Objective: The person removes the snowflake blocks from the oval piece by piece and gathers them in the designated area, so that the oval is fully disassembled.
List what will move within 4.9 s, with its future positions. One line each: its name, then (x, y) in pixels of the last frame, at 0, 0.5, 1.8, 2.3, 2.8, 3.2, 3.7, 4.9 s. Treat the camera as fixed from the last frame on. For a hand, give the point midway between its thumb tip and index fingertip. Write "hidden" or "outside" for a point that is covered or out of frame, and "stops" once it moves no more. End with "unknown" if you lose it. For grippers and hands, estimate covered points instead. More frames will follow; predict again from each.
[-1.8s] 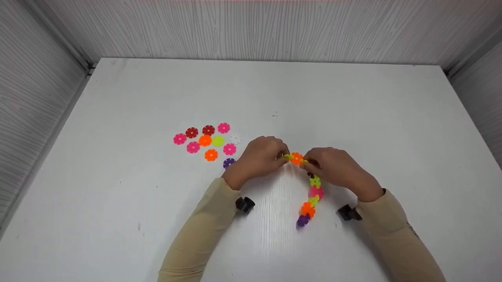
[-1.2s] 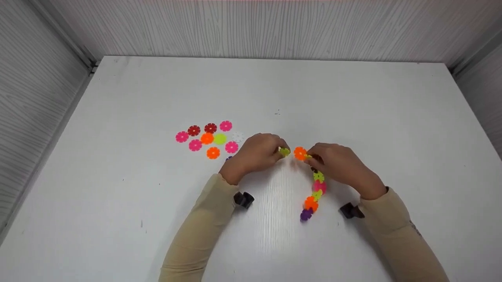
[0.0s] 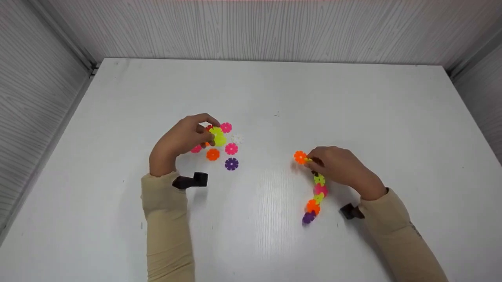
yellow snowflake block: (216, 134) (190, 139) (181, 146) stops
left hand: (213, 129) (187, 133) (178, 141) (176, 138) (195, 120) (230, 117) (278, 142) (295, 161)

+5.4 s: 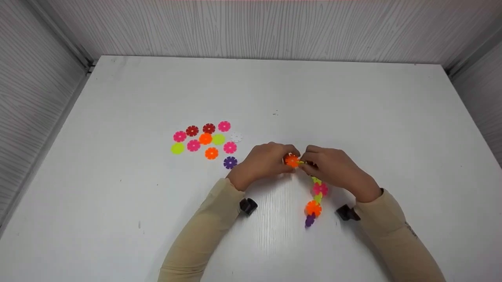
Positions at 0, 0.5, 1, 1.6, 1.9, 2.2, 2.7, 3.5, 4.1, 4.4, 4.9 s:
orange snowflake block: (292, 161) (292, 161) (292, 160) (276, 143) (257, 133) (237, 121) (183, 114) (165, 131) (166, 134) stops
left hand: (293, 160) (293, 161) (292, 159) (278, 143) (259, 132) (239, 119) (187, 110) (168, 127) (168, 131) stops

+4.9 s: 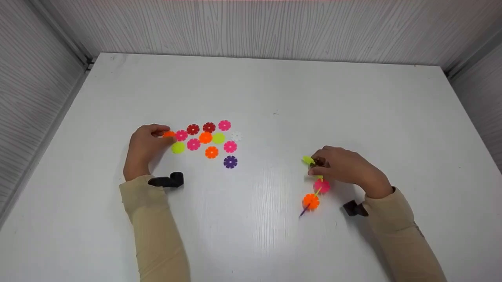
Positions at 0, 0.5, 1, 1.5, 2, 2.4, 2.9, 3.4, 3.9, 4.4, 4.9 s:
chain of interlocked snowflake blocks: (322, 187) (322, 187) (325, 185) (324, 186) (323, 186) (322, 185) (319, 184) (317, 182) (317, 181) (316, 179) (315, 173)
yellow snowflake block: (308, 161) (308, 161) (306, 162) (304, 164) (302, 163) (301, 162) (297, 163) (296, 159) (294, 162) (293, 158) (293, 152)
brown snowflake block: (318, 164) (317, 164) (316, 163) (314, 164) (313, 165) (311, 165) (307, 164) (305, 160) (304, 163) (303, 158) (300, 152)
left hand: (170, 130) (170, 128) (203, 117) (254, 128) (283, 150) (290, 158) (291, 162) (289, 156) (286, 161) (288, 155) (288, 151)
right hand: (309, 166) (309, 165) (307, 165) (305, 165) (303, 164) (301, 165) (298, 163) (298, 162) (298, 165) (298, 162) (304, 160)

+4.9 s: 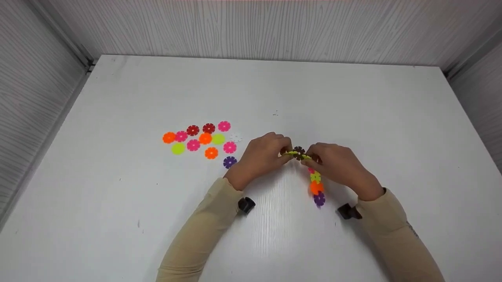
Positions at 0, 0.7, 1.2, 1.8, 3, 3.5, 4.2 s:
yellow snowflake block: (292, 153) (291, 152) (292, 145) (290, 148) (235, 132) (207, 142) (192, 155)
left hand: (287, 152) (286, 151) (287, 144) (285, 146) (233, 127) (205, 136) (191, 149)

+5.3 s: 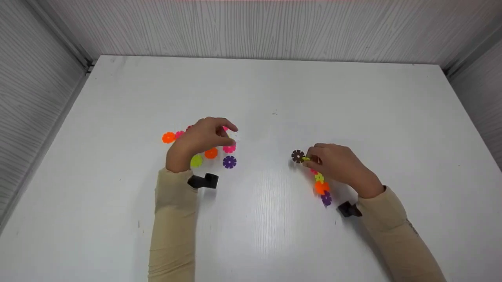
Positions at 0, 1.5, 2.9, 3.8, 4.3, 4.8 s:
brown snowflake block: (298, 157) (289, 161) (246, 132) (186, 125) (166, 138) (162, 143)
left hand: (231, 135) (289, 158) (247, 132) (188, 123) (170, 136) (164, 142)

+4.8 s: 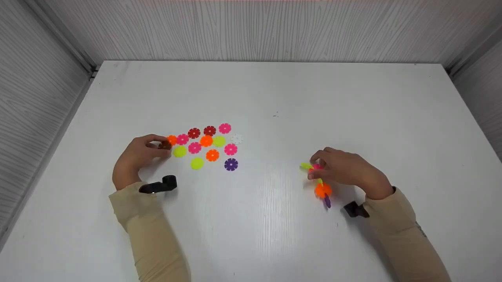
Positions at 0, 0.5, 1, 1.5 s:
left hand: (167, 144) (166, 147) (170, 129) (184, 115)

